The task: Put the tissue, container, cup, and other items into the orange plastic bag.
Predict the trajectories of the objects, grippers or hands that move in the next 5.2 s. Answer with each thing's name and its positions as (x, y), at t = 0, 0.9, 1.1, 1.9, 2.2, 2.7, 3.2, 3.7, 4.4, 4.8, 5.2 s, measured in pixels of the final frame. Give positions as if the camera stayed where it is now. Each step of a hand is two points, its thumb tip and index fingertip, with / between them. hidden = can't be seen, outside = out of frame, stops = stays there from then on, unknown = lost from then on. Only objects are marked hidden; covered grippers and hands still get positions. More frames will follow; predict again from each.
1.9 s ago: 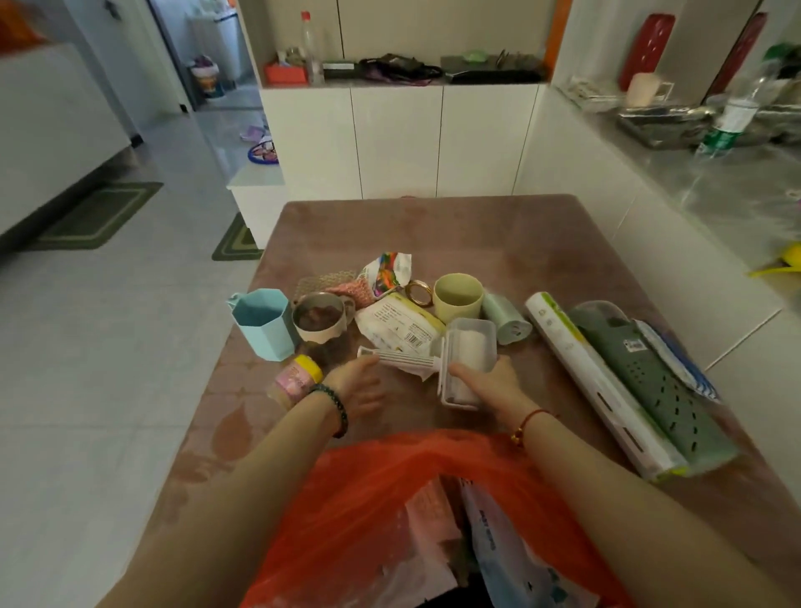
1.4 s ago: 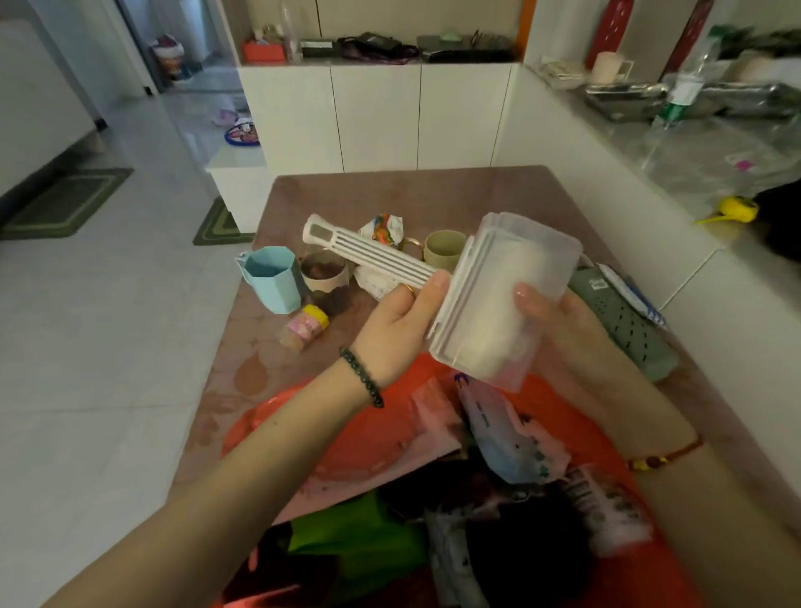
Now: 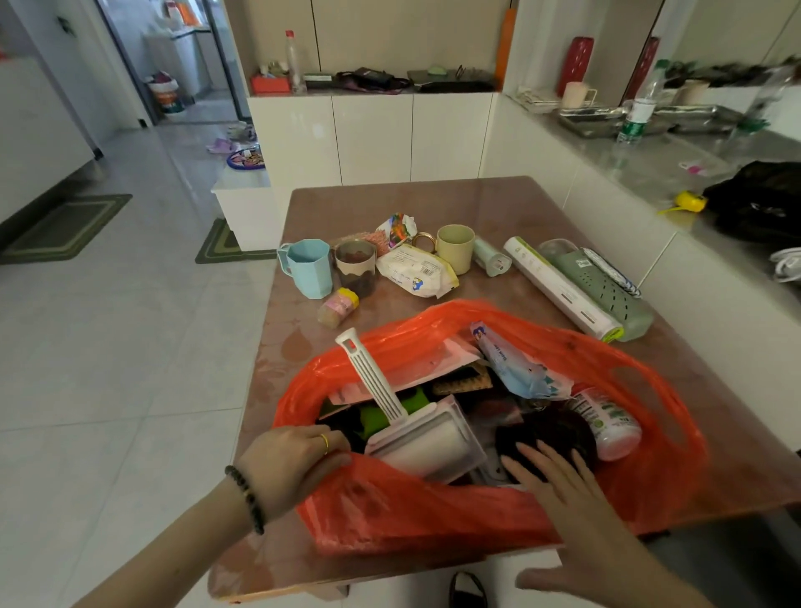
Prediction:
orange plastic bag: (482, 432) (453, 413) (435, 393) (435, 393) (435, 393) (435, 393) (464, 411) (444, 404) (444, 404) (444, 404) (465, 413)
white and yellow tissue pack: (417, 271) (417, 271) (417, 271) (419, 251) (443, 235) (498, 294) (502, 410) (510, 406) stops
brown and beige mug: (355, 265) (355, 265) (355, 265) (355, 265) (355, 265) (355, 265) (355, 265) (355, 265) (356, 256) (408, 206) (468, 324)
left hand: (353, 442)/(346, 464) (350, 334)/(350, 353) (392, 270)/(397, 285) (400, 232)/(402, 256) (417, 214)/(441, 233) (489, 286)/(472, 273) (455, 461)/(454, 452) (461, 400)/(459, 398) (368, 279)/(360, 261) (398, 221)/(402, 210) (455, 342)/(462, 337)
right hand: (508, 572)/(496, 458) (530, 439)/(513, 426) (529, 393)/(524, 395) (429, 266)/(438, 256) (459, 239)/(456, 219) (502, 297)/(490, 269) (500, 425)/(481, 367) (494, 350)/(479, 341) (435, 263)/(432, 248) (465, 315)/(443, 267) (498, 274)/(483, 273)

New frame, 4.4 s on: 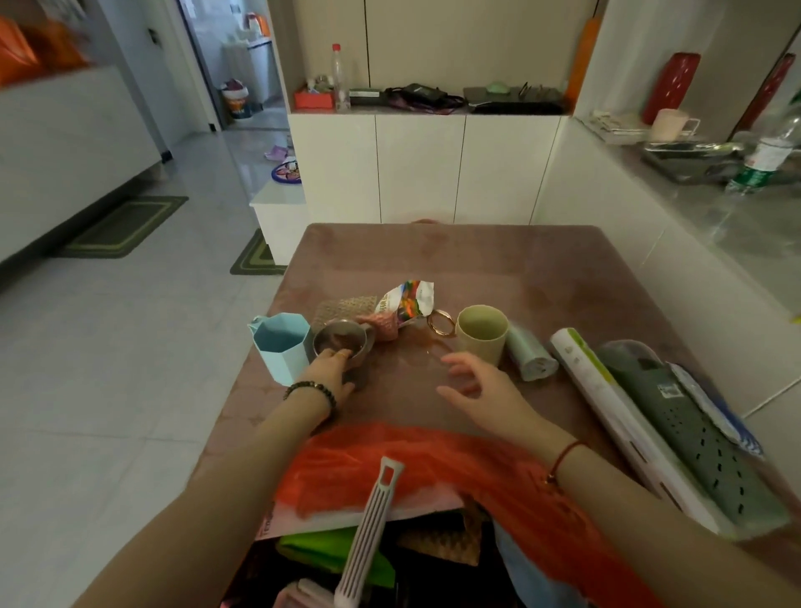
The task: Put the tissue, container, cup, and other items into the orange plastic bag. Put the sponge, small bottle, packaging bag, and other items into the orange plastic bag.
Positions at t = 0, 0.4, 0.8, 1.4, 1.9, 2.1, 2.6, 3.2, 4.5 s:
orange plastic bag: (432, 527) (432, 527) (468, 570) (455, 534) (455, 534) (455, 534) (455, 534) (478, 574) (459, 508)
brown and beige mug: (342, 342) (386, 328) (451, 579) (416, 562) stops
light blue plastic cup: (283, 347) (283, 347) (283, 347) (283, 347) (283, 347) (283, 344) (425, 527) outside outside
left hand: (351, 379)/(348, 348) (369, 350)/(376, 337) outside/(442, 589) (390, 494)/(396, 439) (288, 377)/(280, 334) (287, 361)/(286, 348) (397, 533)/(415, 498) outside outside
right hand: (436, 387)/(437, 359) (458, 526)/(440, 415) (525, 453)/(499, 449) (511, 470)/(502, 412) (504, 456)/(497, 408) (490, 478)/(481, 424) outside/(495, 421) outside outside

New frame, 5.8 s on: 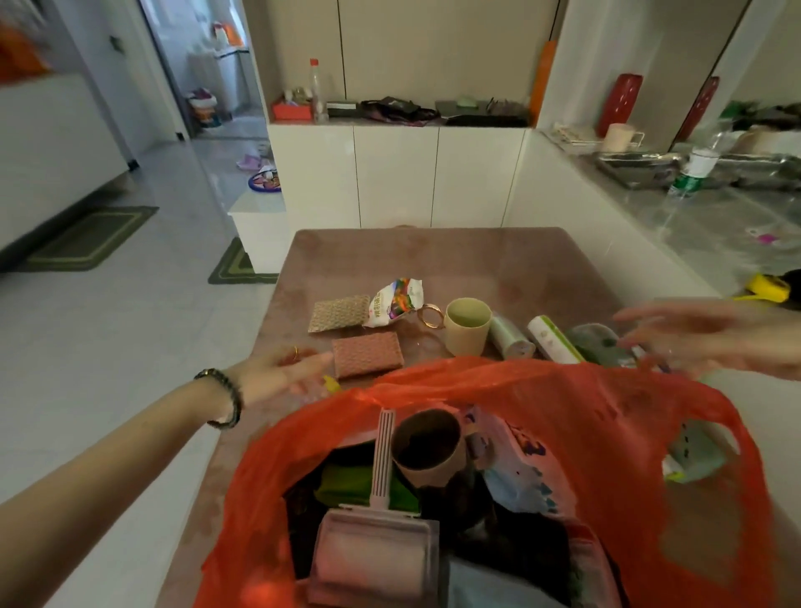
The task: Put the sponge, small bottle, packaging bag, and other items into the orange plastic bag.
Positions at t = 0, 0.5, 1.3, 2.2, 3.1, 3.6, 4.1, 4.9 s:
pink sponge: (367, 355) (363, 351) (283, 343) (434, 419) hidden hidden hidden hidden
gold woven sponge: (339, 313) (339, 313) (339, 313) (432, 328) (514, 521) stops
small bottle with yellow cap: (325, 385) (325, 385) (325, 385) (325, 385) (325, 385) (313, 392) (343, 322) (291, 541)
left hand: (336, 355)/(338, 360) (334, 331)/(327, 331) (276, 331)/(267, 336) (410, 353)/(383, 299) (273, 336)/(270, 322) (317, 397)/(307, 387) (332, 349)/(325, 300) (307, 375)/(307, 351)
right hand: (654, 355)/(608, 326) (376, 362)/(360, 325) (359, 326)/(335, 302) (425, 353)/(436, 291) (358, 330)/(360, 306) (306, 394)/(317, 390) (339, 324)/(340, 293) (321, 427)/(315, 414)

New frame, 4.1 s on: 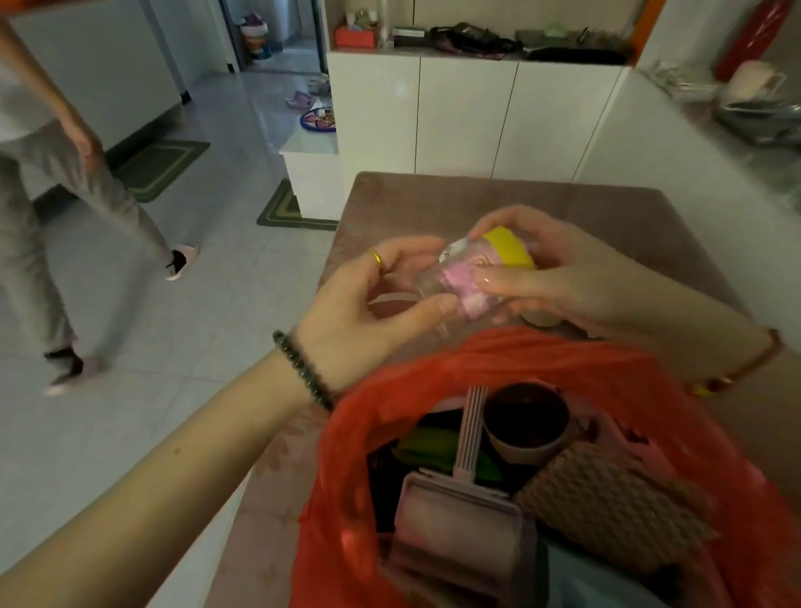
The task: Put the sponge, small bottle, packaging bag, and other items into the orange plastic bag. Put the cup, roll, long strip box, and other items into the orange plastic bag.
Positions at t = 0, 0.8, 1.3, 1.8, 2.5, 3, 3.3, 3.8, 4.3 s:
small bottle with yellow cap: (473, 276) (375, 502) (375, 502) (375, 502) (375, 502) (375, 502) (375, 502) hidden hidden
printed white salt packet: (451, 251) (451, 251) (468, 254) (463, 241) (529, 448) (465, 472) (464, 486) stops
green cup with gold ring handle: (551, 290) (551, 290) (551, 290) (551, 290) (551, 290) (551, 290) (551, 290) (549, 291) (550, 255)
left hand: (465, 307)/(455, 247) (399, 332)/(397, 304) (439, 261)/(429, 253) (433, 236)/(427, 238) (563, 444)/(537, 332) (449, 479)/(453, 413) (485, 392)/(482, 351) (538, 280)/(519, 255) (560, 295)/(528, 230)
right hand: (469, 278)/(465, 240) (418, 392)/(408, 375) (490, 271)/(494, 246) (482, 201)/(489, 210) (665, 477)/(614, 356) (496, 458)/(498, 433) (558, 420)/(553, 392) (546, 297)/(562, 242) (541, 254)/(563, 206)

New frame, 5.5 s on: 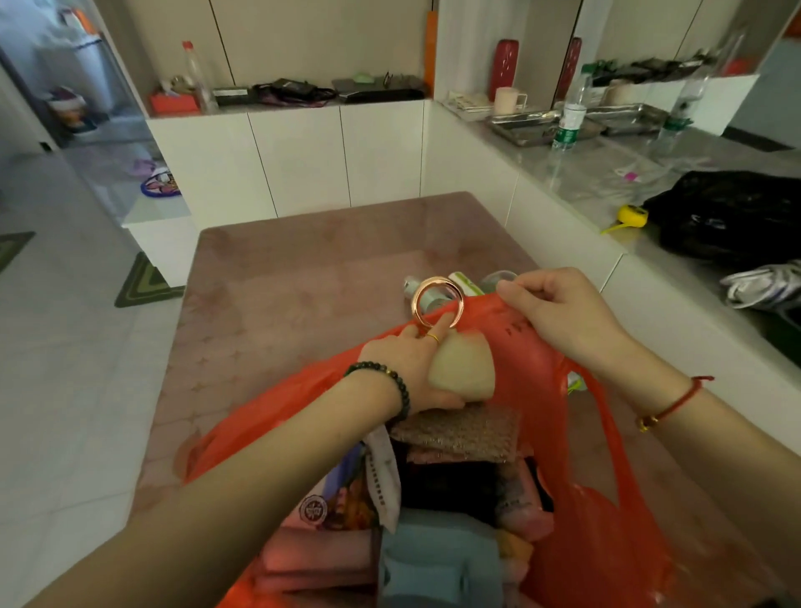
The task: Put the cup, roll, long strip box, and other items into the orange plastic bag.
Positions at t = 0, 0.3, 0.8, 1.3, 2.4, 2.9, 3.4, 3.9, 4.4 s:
orange plastic bag: (444, 470) (433, 450) (449, 461) (432, 466) (432, 466) (420, 463) (396, 456) stops
green cup with gold ring handle: (461, 365) (457, 391) (455, 382) (455, 356) stops
pale green cotton swab container: (425, 295) (425, 295) (425, 295) (423, 285) (385, 427) (277, 595) hidden hidden hidden
left hand: (468, 399)/(456, 299) (464, 412)/(466, 336) (431, 390)/(444, 357) (401, 273)/(394, 277) (362, 433)/(348, 362) unknown
right hand: (489, 277)/(496, 313) (522, 255)/(519, 284) (511, 303)/(501, 331) (417, 304)/(428, 276) (393, 458)/(378, 418) outside/(289, 581) (295, 596)/(303, 541) (568, 354)/(580, 331) (573, 306)/(571, 311)

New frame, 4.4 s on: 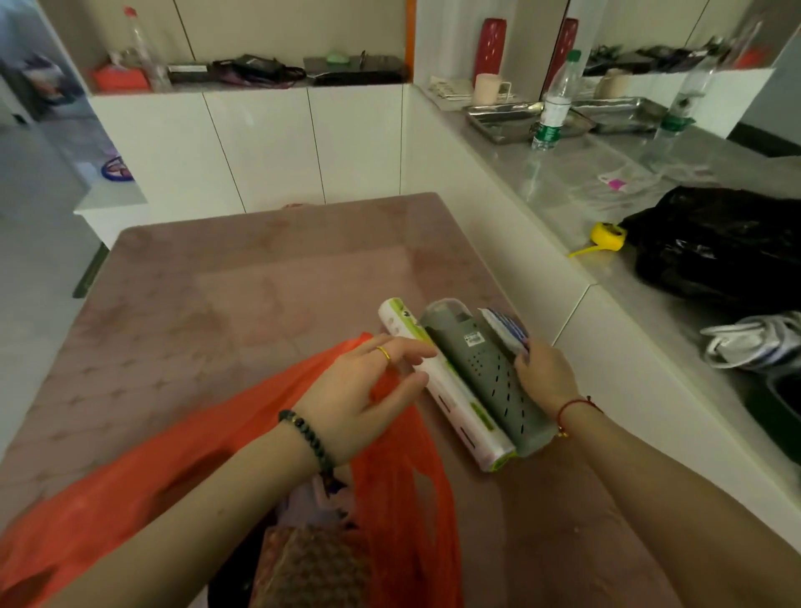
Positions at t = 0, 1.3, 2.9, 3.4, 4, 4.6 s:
orange plastic bag: (275, 501) (250, 591) (232, 379) (232, 385) (231, 392) (225, 407)
blue and white striped sponge: (507, 331) (84, 357) stops
long white and green roll: (447, 385) (447, 385) (447, 385) (465, 417) (514, 276) (98, 305)
left hand: (424, 371)/(445, 355) outside outside unknown
right hand: (521, 351)/(520, 354) outside (413, 179)/(384, 157) (439, 419)/(452, 389) (484, 354)/(511, 323) (217, 429)/(205, 378)

